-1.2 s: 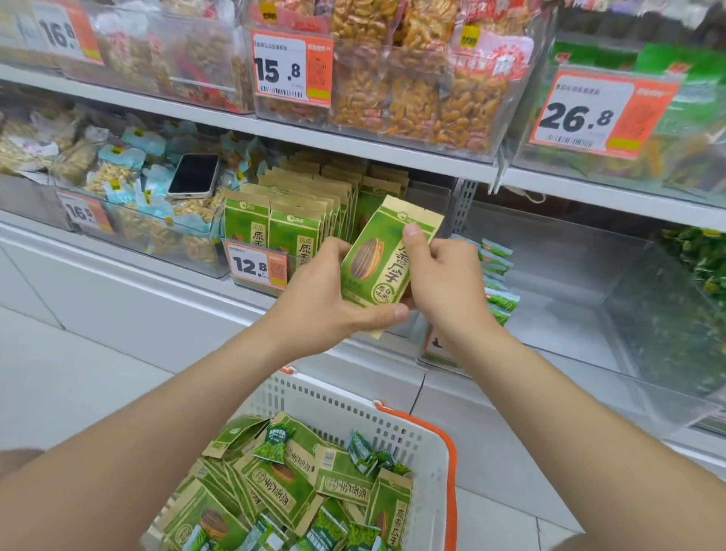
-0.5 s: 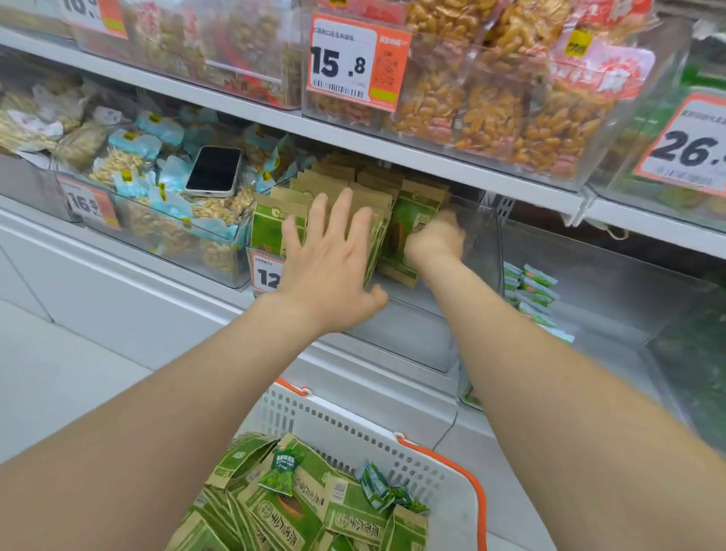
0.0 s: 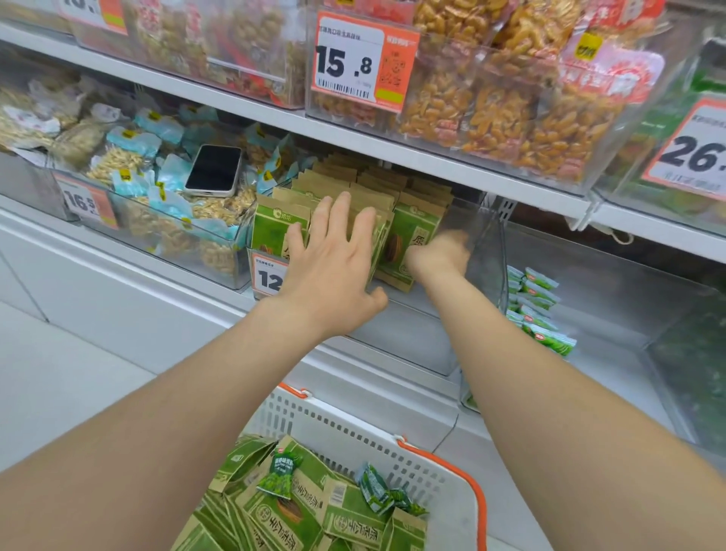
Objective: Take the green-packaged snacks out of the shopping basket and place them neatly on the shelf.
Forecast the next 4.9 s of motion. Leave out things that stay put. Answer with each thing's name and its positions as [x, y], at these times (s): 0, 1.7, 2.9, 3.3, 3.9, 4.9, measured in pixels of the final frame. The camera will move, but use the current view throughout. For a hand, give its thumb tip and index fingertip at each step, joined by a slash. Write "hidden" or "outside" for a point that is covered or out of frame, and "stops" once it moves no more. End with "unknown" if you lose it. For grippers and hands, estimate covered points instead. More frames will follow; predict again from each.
green and tan sunflower seed pouch: hidden outside [427, 375] [456, 326] [450, 297] [406, 249]
left hand: [382, 288]/[367, 211] outside [420, 380]/[413, 390] [479, 435]/[454, 354] [432, 261]/[416, 326] [374, 278]/[356, 210]
right hand: [418, 252]/[454, 241] outside [461, 346]/[495, 289] [495, 298]/[486, 295] [471, 262]/[458, 288] [420, 246]/[431, 236]

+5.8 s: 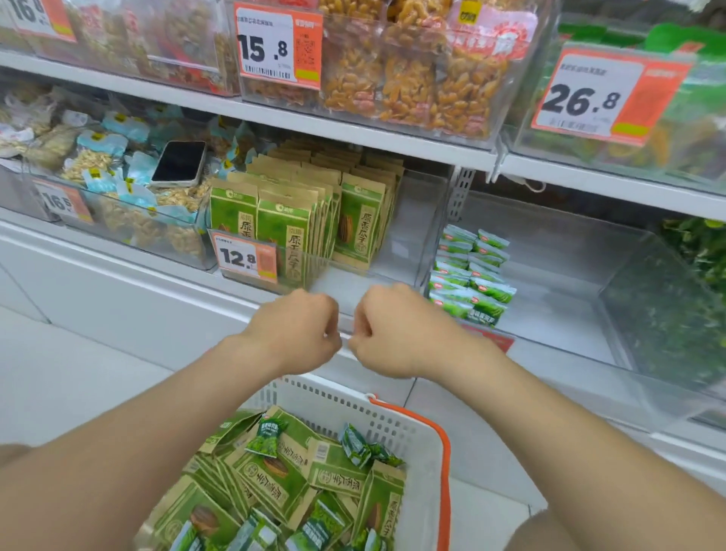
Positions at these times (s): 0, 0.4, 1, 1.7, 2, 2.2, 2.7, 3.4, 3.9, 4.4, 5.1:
small green pea snack packet: hidden hidden [353, 530] [445, 374] [460, 357] [500, 294] [486, 321] stops
small green pea snack packet: hidden hidden hidden outside outside outside outside outside outside [394, 543] [455, 453]
left hand: [335, 332]/[332, 332] [349, 504]/[344, 510] outside/[325, 529] [418, 341]/[424, 374] [440, 322]/[451, 361] [457, 307]/[457, 317] [436, 345]/[449, 320] [419, 368]/[426, 357] outside/[361, 543] outside/[372, 546] [440, 434]/[442, 421]
right hand: [360, 332]/[368, 337] [414, 513]/[417, 522] [429, 516]/[434, 531] [451, 378]/[465, 375] [449, 355]/[455, 350] [495, 290]/[497, 282] [482, 323]/[500, 312] [514, 311]/[496, 307] unknown

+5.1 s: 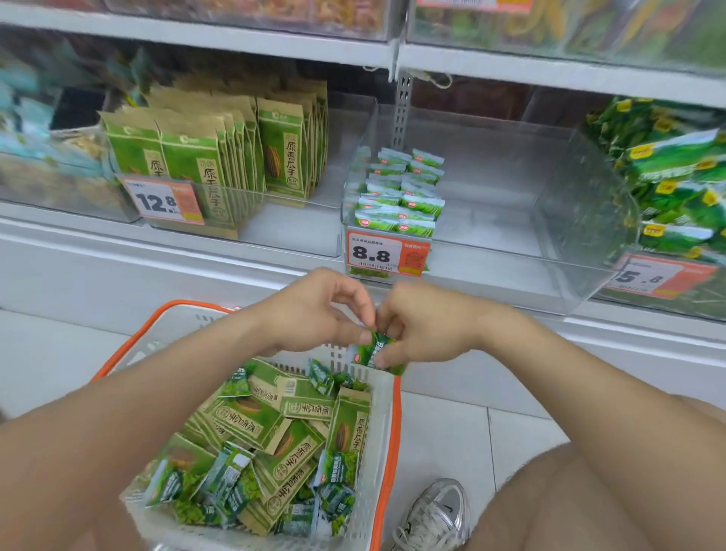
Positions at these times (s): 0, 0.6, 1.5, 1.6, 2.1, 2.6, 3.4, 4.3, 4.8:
small green pea snack packet: [377, 351] [406, 203] [412, 245] [419, 246] [422, 251] [422, 251] [422, 251] hidden hidden
small green pea snack packet: [336, 468] [336, 468] [336, 468] [336, 468] [336, 468] [341, 469] [380, 343] [426, 240] [418, 244]
left hand: [368, 340]/[367, 327] [359, 233]/[362, 220] [346, 260]/[390, 228] [354, 256]/[388, 226] [344, 411]/[337, 412] [329, 461]/[329, 445] [373, 302]/[377, 304] [380, 260]/[399, 226] [371, 256]/[392, 228]
right hand: [374, 362]/[400, 345] [400, 208]/[394, 187] [419, 237]/[436, 231] [410, 217]/[433, 219] [373, 405]/[384, 416] [372, 409]/[378, 414] [373, 339]/[399, 340] [429, 233]/[433, 220] [412, 260]/[425, 249]

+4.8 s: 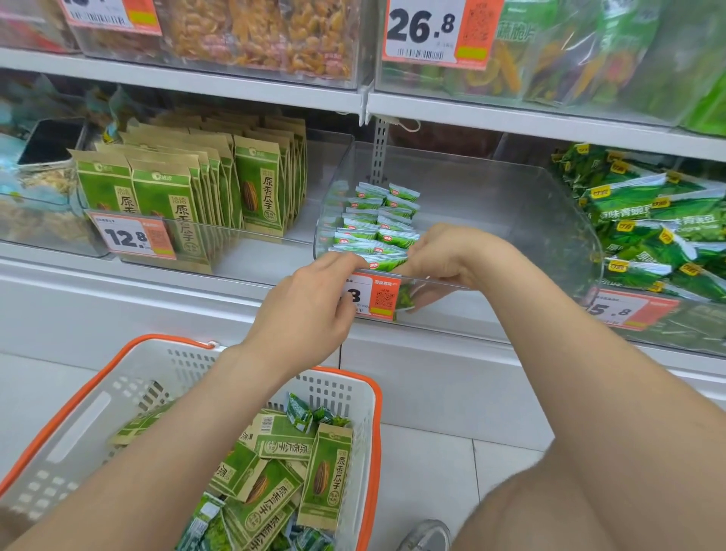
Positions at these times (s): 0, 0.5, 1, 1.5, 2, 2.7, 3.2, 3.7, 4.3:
green and tan sunflower seed pouch: [326, 476] [326, 476] [326, 476] [326, 476] [326, 476] [326, 476] [326, 476] [327, 474] [303, 411]
left hand: [345, 293]/[365, 264] [346, 293]/[366, 263] [339, 285]/[346, 255] [340, 290]/[342, 269] [344, 292]/[347, 274] [309, 336]/[307, 331] [308, 472]/[306, 455] [323, 477]/[326, 462] [300, 401]/[307, 372]
right hand: [386, 296]/[400, 284] [389, 289]/[402, 276] [405, 244]/[427, 234] [382, 259]/[384, 231] [383, 243]/[400, 226] [333, 332]/[338, 338] [337, 403]/[339, 413] [339, 407]/[332, 407] [306, 376]/[333, 368]

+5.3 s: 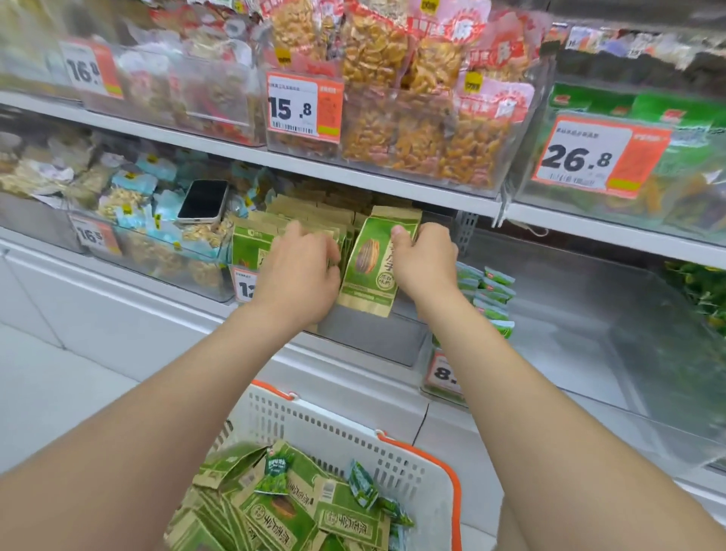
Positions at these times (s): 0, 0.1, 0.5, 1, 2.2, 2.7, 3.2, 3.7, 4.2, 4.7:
small green pea snack packet: [362, 484] [362, 484] [362, 484] [362, 484] hidden [392, 478] [502, 434] [531, 349] [568, 316] [532, 299]
left hand: [333, 265]/[336, 260] [330, 272]/[319, 244] [319, 273]/[308, 239] [321, 278]/[328, 239] [353, 495]/[373, 487] [374, 482]/[380, 478] [486, 467]/[474, 441] [529, 398]/[501, 370] [507, 341]/[510, 313] [474, 296]/[482, 270]
right hand: [403, 222]/[411, 246] [404, 218]/[411, 235] [376, 250]/[389, 248] [377, 269]/[405, 252] [403, 459]/[399, 462] [436, 437]/[428, 434] [521, 479]/[525, 433] [530, 362]/[534, 347] [560, 311]/[605, 323] [544, 307]/[551, 304]

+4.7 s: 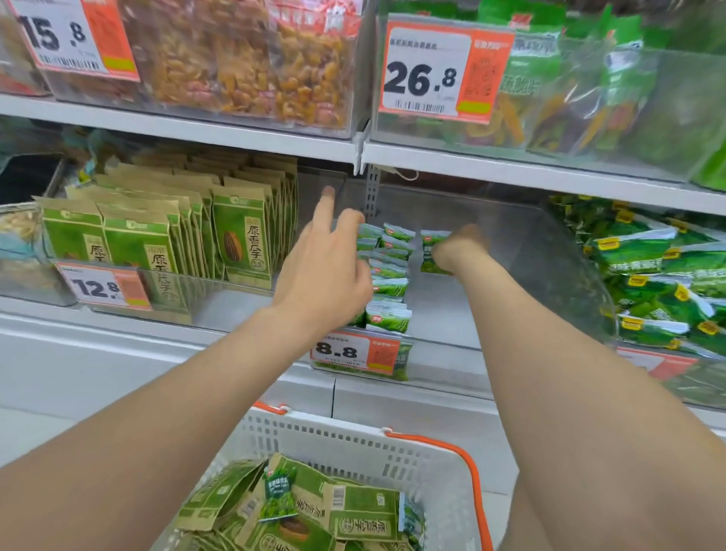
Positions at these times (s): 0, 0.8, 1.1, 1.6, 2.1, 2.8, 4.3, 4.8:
small green pea snack packet: [278, 495] [278, 495] [278, 495] [295, 487] [313, 478] [420, 402] [422, 263] [422, 263]
left hand: [352, 257]/[359, 226] [336, 250]/[343, 229] [341, 370]/[327, 375] [267, 521]/[302, 488] [308, 498]/[321, 482] [413, 395]/[408, 367] [410, 312]/[388, 316] [409, 309]/[390, 308]
right hand: [443, 258]/[452, 253] [431, 248]/[429, 247] [359, 326]/[365, 330] [400, 505]/[395, 515] [370, 470]/[359, 465] [407, 415]/[420, 398] [447, 256]/[455, 234] [440, 251]/[431, 254]

